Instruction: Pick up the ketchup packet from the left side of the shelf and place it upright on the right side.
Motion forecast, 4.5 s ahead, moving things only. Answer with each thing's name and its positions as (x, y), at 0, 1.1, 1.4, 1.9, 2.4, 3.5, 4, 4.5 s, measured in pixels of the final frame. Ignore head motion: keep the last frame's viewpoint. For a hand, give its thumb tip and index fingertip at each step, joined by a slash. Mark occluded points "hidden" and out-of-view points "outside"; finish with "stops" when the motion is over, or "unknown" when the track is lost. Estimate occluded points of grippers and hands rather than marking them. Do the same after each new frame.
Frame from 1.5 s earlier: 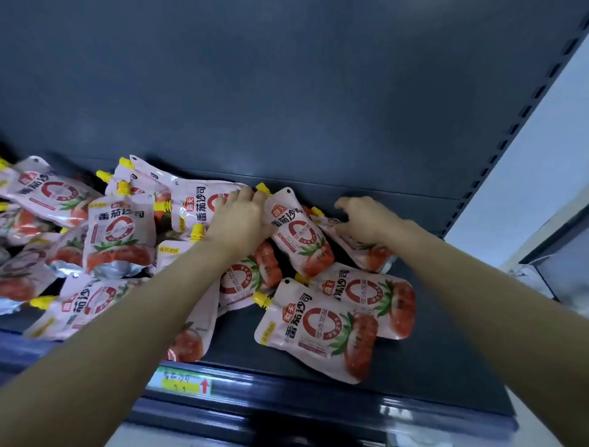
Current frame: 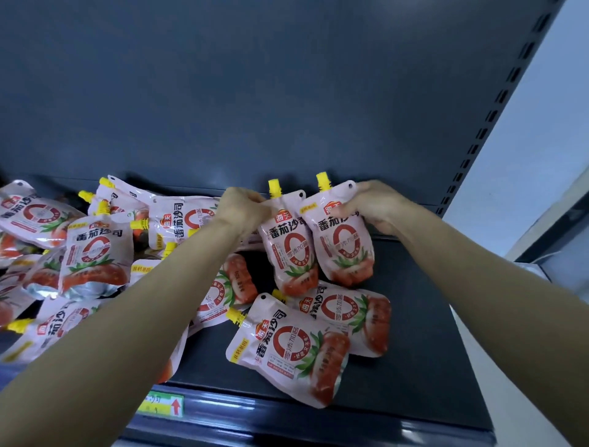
pink ketchup pouch with yellow cap: (341, 234) (370, 198) stops
pink ketchup pouch with yellow cap: (290, 244) (393, 255) (401, 264) stops
pink ketchup pouch with yellow cap: (342, 313) (342, 313) (342, 313) (342, 313) (342, 313) (362, 320) (411, 291) (384, 296)
pink ketchup pouch with yellow cap: (291, 350) (291, 350) (291, 350) (291, 350) (291, 350) (304, 343) (370, 350) (411, 369)
left hand: (274, 211)/(275, 211) (375, 222)/(379, 218) (367, 216)/(375, 202) (349, 233)/(344, 201) (273, 321)/(264, 286) (270, 320)/(260, 319) (375, 303)/(360, 308) (423, 330)/(418, 335)
right hand: (332, 220)/(331, 207) (427, 188)/(419, 181) (430, 181)/(419, 168) (390, 208)/(379, 188) (316, 287)/(299, 261) (332, 268)/(336, 271) (435, 249)/(435, 259) (454, 225)/(436, 228)

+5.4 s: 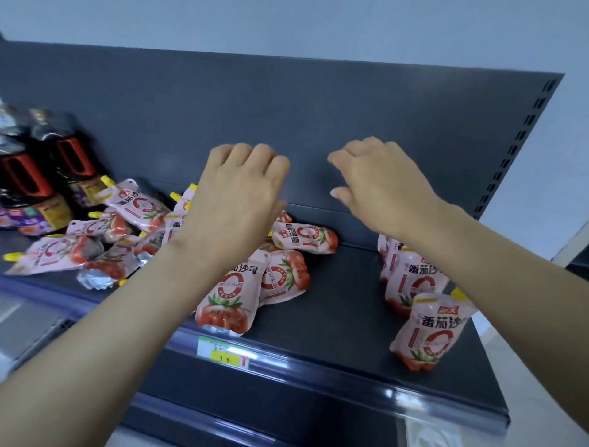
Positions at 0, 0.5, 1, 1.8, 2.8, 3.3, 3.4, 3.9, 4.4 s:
pink ketchup pouch with yellow cap: (304, 238) (304, 238) (304, 238) (344, 227) (341, 206) stops
pink ketchup pouch with yellow cap: (233, 290) (233, 290) (233, 290) (263, 285) (334, 250) (342, 246) (342, 245) stops
left hand: (270, 198)/(267, 170) (233, 227)/(220, 201) (237, 253)/(234, 228) (286, 245)/(271, 242) (339, 220)/(326, 223) (345, 224)/(335, 224) (347, 224)/(336, 221) (274, 189)/(268, 161) (197, 239)/(191, 218)
right hand: (330, 181)/(332, 158) (285, 195)/(277, 188) (287, 219)/(273, 222) (336, 201)/(328, 203) (373, 184)/(370, 174) (376, 183)/(377, 176) (372, 182)/(372, 175) (318, 174)/(307, 165) (227, 236)/(217, 226)

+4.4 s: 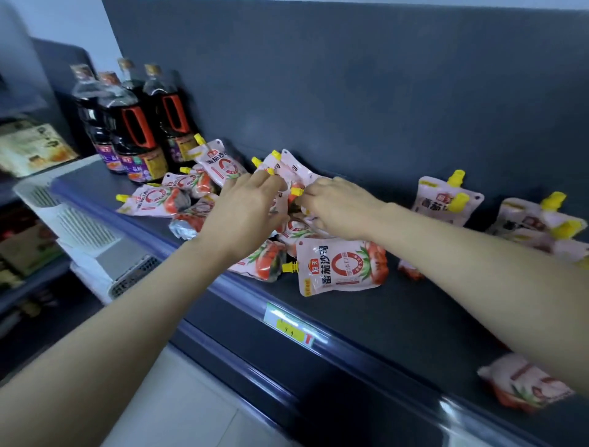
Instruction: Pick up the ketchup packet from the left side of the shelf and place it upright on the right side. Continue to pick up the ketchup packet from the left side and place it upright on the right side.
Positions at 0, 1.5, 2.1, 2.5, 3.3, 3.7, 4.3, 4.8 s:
pink ketchup pouch with yellow cap: (342, 265) (334, 234) (358, 252) (413, 262) (422, 252) stops
pink ketchup pouch with yellow cap: hidden (266, 207) (268, 198) (307, 209) (423, 305) (422, 311) (414, 320) (414, 320)
left hand: (285, 210)/(281, 186) (269, 196)/(252, 194) (274, 172)/(272, 173) (314, 183)/(306, 183) (428, 284)/(421, 280) (426, 292)/(421, 284) (408, 243)/(405, 217) (268, 133)/(267, 115)
right hand: (311, 211)/(301, 199) (366, 201)/(349, 197) (359, 234)/(375, 233) (435, 232)/(425, 222) (499, 227)/(478, 203) (470, 217)/(454, 188) (437, 177)/(432, 155) (321, 140)/(323, 127)

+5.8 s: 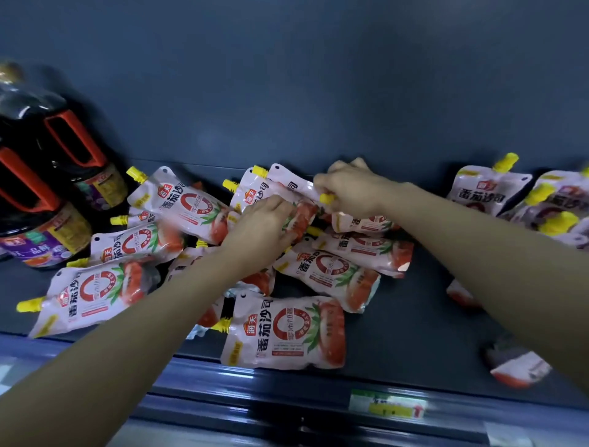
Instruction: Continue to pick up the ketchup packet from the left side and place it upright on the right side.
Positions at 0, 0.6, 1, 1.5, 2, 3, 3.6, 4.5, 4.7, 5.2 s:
pink ketchup pouch with yellow cap: (361, 218) (413, 204) (415, 195) (424, 181) stops
pink ketchup pouch with yellow cap: (366, 251) (372, 251) (394, 246) (411, 228) (437, 245) (448, 235) stops
pink ketchup pouch with yellow cap: (329, 274) (329, 274) (329, 274) (329, 274) (329, 274) (329, 274) (329, 274) (336, 278) (339, 274) (378, 266)
pink ketchup pouch with yellow cap: (285, 331) (285, 331) (285, 331) (285, 331) (285, 331) (285, 331) (285, 331) (307, 330) (311, 334) (354, 325)
left hand: (294, 229)/(291, 211) (349, 239)/(333, 236) (358, 232)/(352, 227) (404, 201)/(413, 205) (412, 209)/(422, 213) (269, 272)/(260, 258) (264, 328)/(228, 329) (265, 322)/(241, 322) (263, 301)/(248, 305) (344, 274)/(345, 275)
right hand: (327, 203)/(326, 203) (416, 169)/(419, 163) (420, 157)/(422, 152) (444, 127)/(435, 122) (456, 134)/(442, 132) (320, 249)/(311, 228) (312, 289)/(293, 246) (308, 267)/(291, 244) (310, 245)/(293, 238) (412, 234)/(410, 227)

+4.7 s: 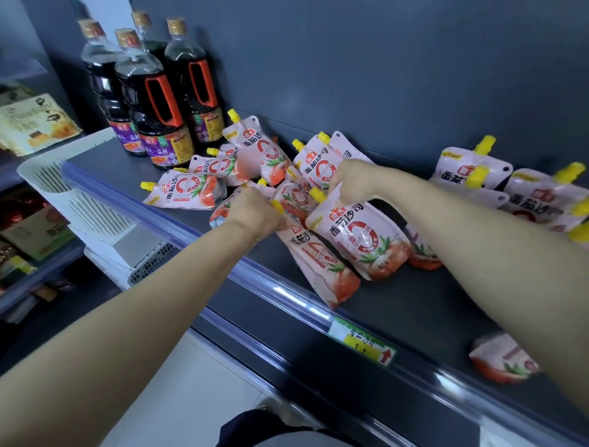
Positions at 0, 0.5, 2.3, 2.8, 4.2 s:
pink ketchup pouch with yellow cap: (361, 234) (401, 236) (388, 205) stops
pink ketchup pouch with yellow cap: (318, 261) (351, 258) (437, 291) (426, 293) (426, 293)
pink ketchup pouch with yellow cap: (350, 152) (350, 152) (350, 152) (350, 152) (355, 170)
left hand: (289, 221)/(278, 219) (354, 213)/(352, 209) (468, 268)/(459, 263) (380, 138)/(374, 90) (295, 156)/(289, 143)
right hand: (341, 197)/(331, 191) (429, 204)/(431, 199) (521, 195)/(500, 199) (426, 118)/(439, 95) (344, 138)/(340, 136)

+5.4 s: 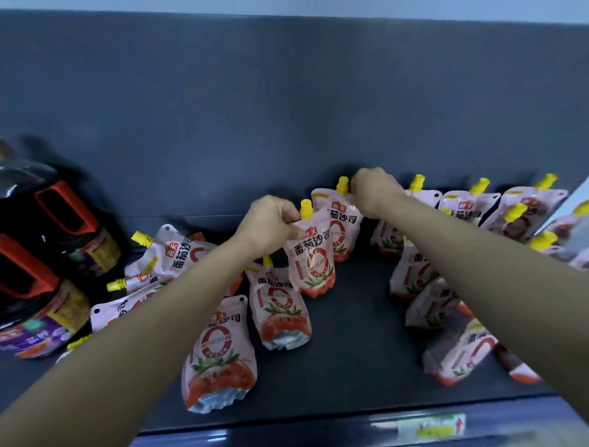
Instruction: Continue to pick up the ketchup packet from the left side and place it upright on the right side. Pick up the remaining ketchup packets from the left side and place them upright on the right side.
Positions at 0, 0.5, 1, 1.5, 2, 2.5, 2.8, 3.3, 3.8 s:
pink ketchup pouch with yellow cap: (339, 221) (334, 205) stops
pink ketchup pouch with yellow cap: (311, 253) (336, 252) (331, 260) stops
pink ketchup pouch with yellow cap: (279, 306) (279, 306) (279, 306) (279, 306) (279, 306) (279, 306) (279, 306) (275, 312) (276, 325)
pink ketchup pouch with yellow cap: (219, 355) (219, 355) (219, 355) (219, 355) (219, 355) (219, 355) (219, 355) (219, 355) (219, 368)
left hand: (303, 233)/(301, 229) (332, 234)/(326, 240) (308, 198)/(301, 162) (234, 189)/(206, 113) (149, 316)/(130, 255) (200, 318)/(195, 285) (207, 312)/(202, 307) (210, 306)/(210, 296) (208, 308)/(200, 296)
right hand: (355, 193)/(357, 196) (388, 187)/(378, 184) (352, 174)/(347, 154) (288, 163)/(290, 115) (251, 265)/(268, 224) (270, 301)/(266, 268) (259, 308)/(261, 254) (254, 315)/(259, 256) (263, 293)/(269, 272)

